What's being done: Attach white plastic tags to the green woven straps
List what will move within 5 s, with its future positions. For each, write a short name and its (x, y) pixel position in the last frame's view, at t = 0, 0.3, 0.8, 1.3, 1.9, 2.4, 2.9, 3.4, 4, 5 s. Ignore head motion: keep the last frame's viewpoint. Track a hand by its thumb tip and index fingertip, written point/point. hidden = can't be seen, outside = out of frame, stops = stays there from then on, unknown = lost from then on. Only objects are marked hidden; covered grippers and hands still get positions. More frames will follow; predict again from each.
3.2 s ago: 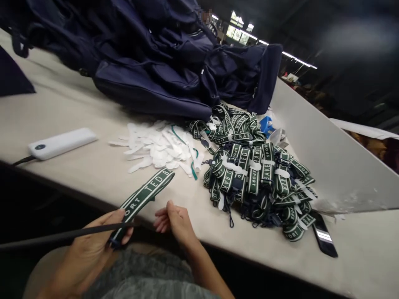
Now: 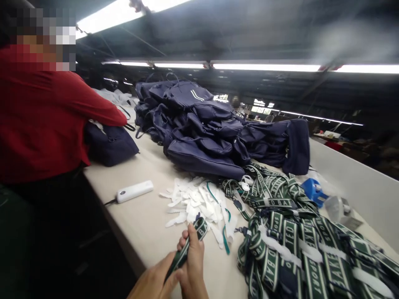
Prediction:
green woven lettered strap: (186, 248) (188, 245) (164, 271) (163, 237) (171, 271) (171, 273) (169, 275) (167, 280) (168, 276) (167, 272)
white plastic tag: hidden hidden hidden (213, 230) (191, 272) (189, 275) (172, 281) (163, 264) (168, 255) (167, 255)
left hand: (183, 265)/(187, 258) (185, 255)/(183, 251) (167, 264)/(164, 278) (164, 237)/(163, 244) (174, 266)/(172, 274) (173, 273)/(170, 270) (170, 272)/(168, 269) (165, 274)/(165, 276) (168, 255)/(167, 259) (166, 258)/(168, 260)
right hand: (191, 220)/(189, 234) (193, 217)/(192, 229) (225, 220)/(228, 217) (216, 226)/(217, 231) (183, 259)/(182, 266) (185, 272)/(185, 269) (173, 283)/(171, 284) (167, 265)/(164, 268) (172, 258)/(170, 261) (170, 257)/(166, 260)

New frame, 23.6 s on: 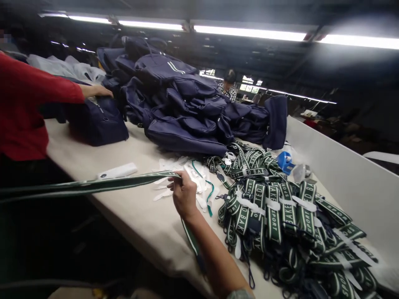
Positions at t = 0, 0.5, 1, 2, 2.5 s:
green woven lettered strap: (118, 182) (139, 178) (130, 196) (72, 150) (70, 151)
right hand: (174, 176)/(170, 175) (176, 156)/(176, 156) (124, 168)/(126, 161) (70, 165)/(72, 171) (79, 190)/(61, 192)

